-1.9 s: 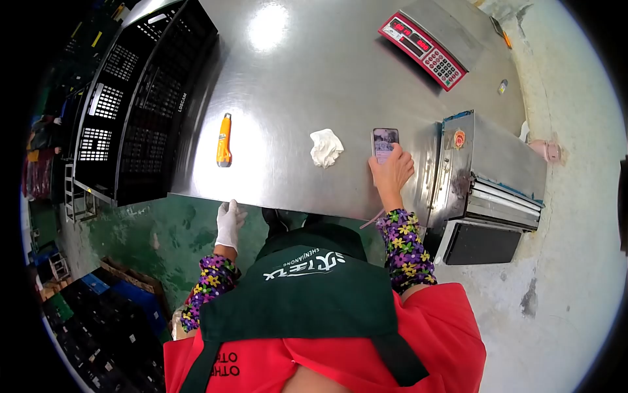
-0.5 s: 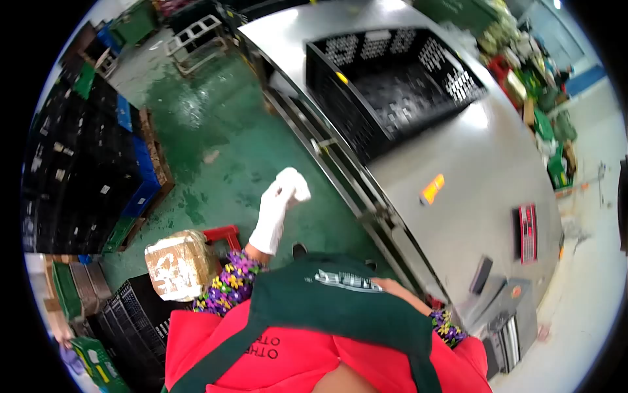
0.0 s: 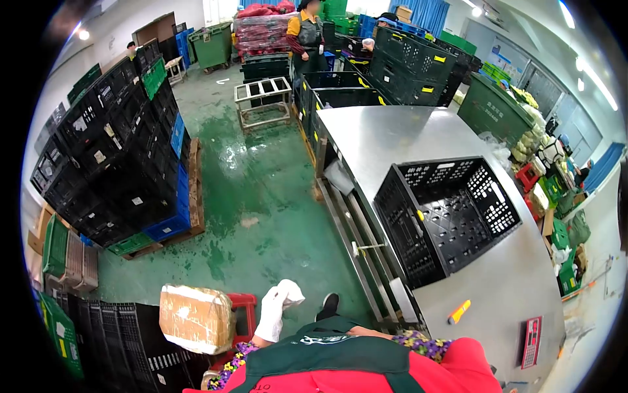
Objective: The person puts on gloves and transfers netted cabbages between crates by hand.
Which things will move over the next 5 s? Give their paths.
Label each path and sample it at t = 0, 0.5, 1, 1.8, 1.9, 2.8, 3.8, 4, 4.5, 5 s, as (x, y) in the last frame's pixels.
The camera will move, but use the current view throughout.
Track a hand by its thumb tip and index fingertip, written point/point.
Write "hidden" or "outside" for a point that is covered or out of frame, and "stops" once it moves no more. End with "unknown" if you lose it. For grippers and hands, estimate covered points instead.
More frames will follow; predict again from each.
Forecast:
white rubber glove: (291, 293) (280, 234) (280, 205) (264, 167) (262, 155) (288, 121) (275, 118) (290, 119) (287, 115) (293, 117)
left hand: (286, 290)/(288, 290) (275, 222)/(277, 224) (275, 182)/(277, 185) (256, 142)/(257, 145) (256, 130)/(257, 133) (281, 83)/(285, 85) (276, 78)/(285, 78) (283, 87)/(286, 88) (285, 96)/(288, 95) (284, 91)/(284, 92)
right hand: (340, 335)/(338, 337) (340, 255)/(336, 259) (319, 213)/(316, 219) (284, 168)/(282, 173) (289, 162)/(287, 167) (288, 97)/(289, 94) (272, 92)/(271, 97) (280, 101)/(283, 102) (272, 88)/(277, 87) (296, 82)/(294, 87)

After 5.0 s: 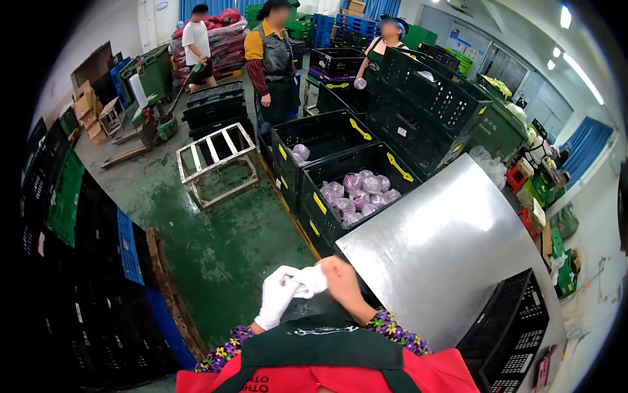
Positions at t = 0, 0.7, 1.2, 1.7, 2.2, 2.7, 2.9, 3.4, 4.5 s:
white rubber glove: (310, 281) (310, 269) (353, 262) (343, 274) (339, 274) (336, 279) (336, 279) (316, 286) (315, 283)
left hand: (300, 277)/(299, 275) (272, 258)/(275, 255) (269, 259)/(268, 256) (309, 281)/(311, 276) (291, 268)/(293, 268) (295, 269)/(296, 259) (298, 274)/(299, 266) (297, 276)/(296, 269) (307, 273)/(310, 267)
right hand: (323, 263)/(318, 266) (340, 255)/(342, 264) (369, 245)/(364, 257) (363, 247)/(353, 256) (361, 257)/(357, 263) (355, 265)/(350, 271) (356, 265)/(351, 271) (352, 268)/(354, 259) (329, 281)/(328, 274)

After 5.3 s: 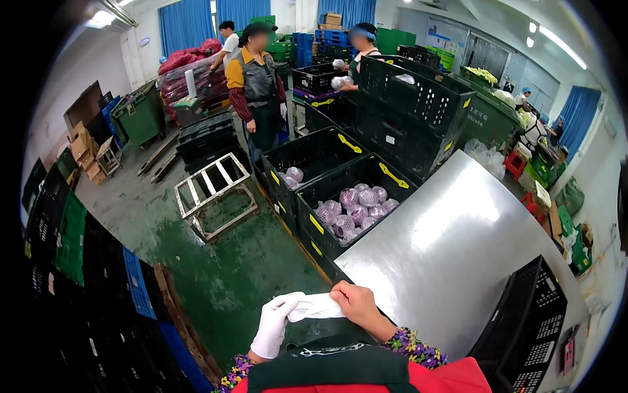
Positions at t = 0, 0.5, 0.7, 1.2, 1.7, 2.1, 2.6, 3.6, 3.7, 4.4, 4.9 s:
white rubber glove: (316, 307) (311, 312) (312, 311) (312, 313) (304, 314) (300, 317) (296, 312) (265, 288) (270, 274) (289, 215) (263, 187)
left hand: (295, 301)/(299, 295) (288, 301)/(294, 296) (287, 302)/(293, 297) (289, 303)/(294, 299) (288, 300)/(293, 296) (296, 303)/(300, 300) (288, 302)/(292, 297) (263, 277)/(266, 274) (268, 270)/(270, 266) (283, 204)/(284, 202) (256, 179)/(256, 178)
right hand: (331, 292)/(335, 292) (324, 304)/(329, 303) (326, 302)/(332, 302) (326, 303)/(331, 302) (330, 296)/(332, 294) (303, 317)/(303, 312) (304, 309)/(306, 305) (264, 277)/(264, 275) (264, 258)/(265, 256) (291, 208)/(289, 213) (269, 183)/(270, 191)

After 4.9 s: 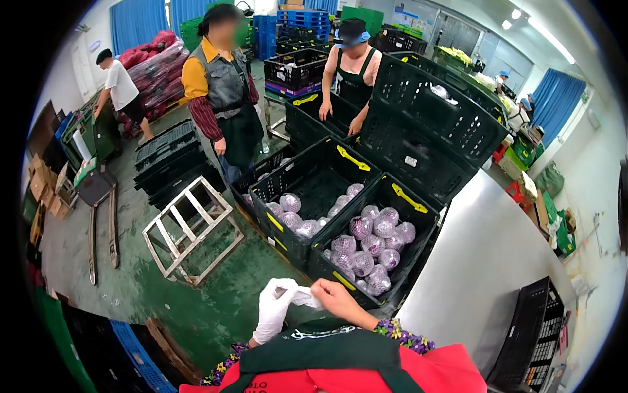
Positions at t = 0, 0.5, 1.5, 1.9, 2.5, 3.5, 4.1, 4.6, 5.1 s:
white rubber glove: (306, 298) (272, 280) (298, 274) (296, 274) (304, 278) (293, 284) (298, 284) (298, 282) (294, 280)
left hand: (293, 288)/(291, 285) (263, 271)/(264, 267) (286, 266)/(288, 262) (282, 268)/(285, 264) (297, 278)/(304, 253) (293, 272)/(293, 269) (299, 277)/(296, 275) (296, 276)/(291, 278) (290, 272)/(293, 267)
right hand: (313, 289)/(314, 295) (279, 273)/(281, 274) (301, 261)/(304, 262) (301, 256)/(306, 260) (302, 266)/(303, 265) (299, 279)/(302, 272) (308, 276)/(309, 272) (306, 275)/(306, 272) (303, 273)/(302, 268)

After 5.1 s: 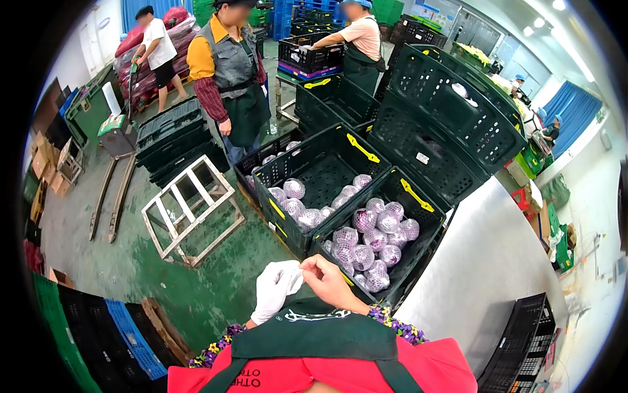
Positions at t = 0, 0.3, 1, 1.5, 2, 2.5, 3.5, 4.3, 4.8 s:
white rubber glove: (293, 279) (296, 278) (292, 280) (287, 270) (291, 260) (288, 258) (274, 209) (309, 221) (310, 232)
left hand: (290, 271)/(293, 265) (292, 270)/(293, 265) (287, 270)/(289, 262) (288, 265)/(289, 258) (278, 256)/(279, 249) (219, 390)/(235, 347) (271, 185)/(274, 181) (308, 205)/(313, 205) (309, 210)/(314, 205)
right hand: (303, 273)/(302, 268) (307, 268)/(304, 262) (303, 269)/(299, 267) (298, 272)/(299, 267) (311, 252)/(316, 250) (357, 312)/(346, 292) (298, 207)/(288, 203) (318, 225)/(310, 226) (308, 246)/(302, 236)

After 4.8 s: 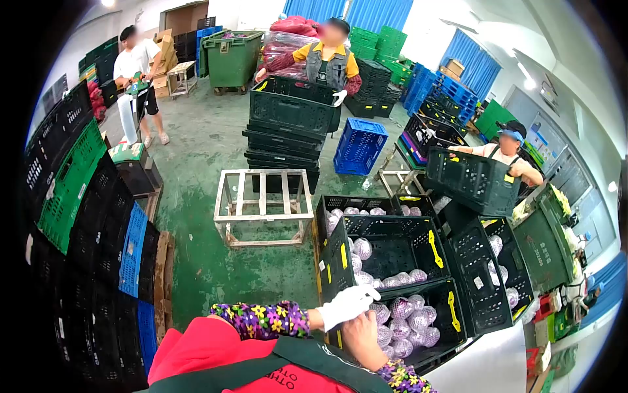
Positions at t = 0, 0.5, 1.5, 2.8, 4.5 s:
white rubber glove: (357, 314) (336, 332) (383, 286) (386, 295) (384, 302)
left hand: (369, 298)/(376, 296) (365, 309)/(371, 309) (378, 313)/(389, 307) (373, 349)/(368, 345) (369, 353)/(364, 348)
right hand: (348, 323)/(349, 313) (342, 348)/(342, 346) (384, 282)/(379, 269) (375, 292)/(377, 272) (373, 289)/(381, 274)

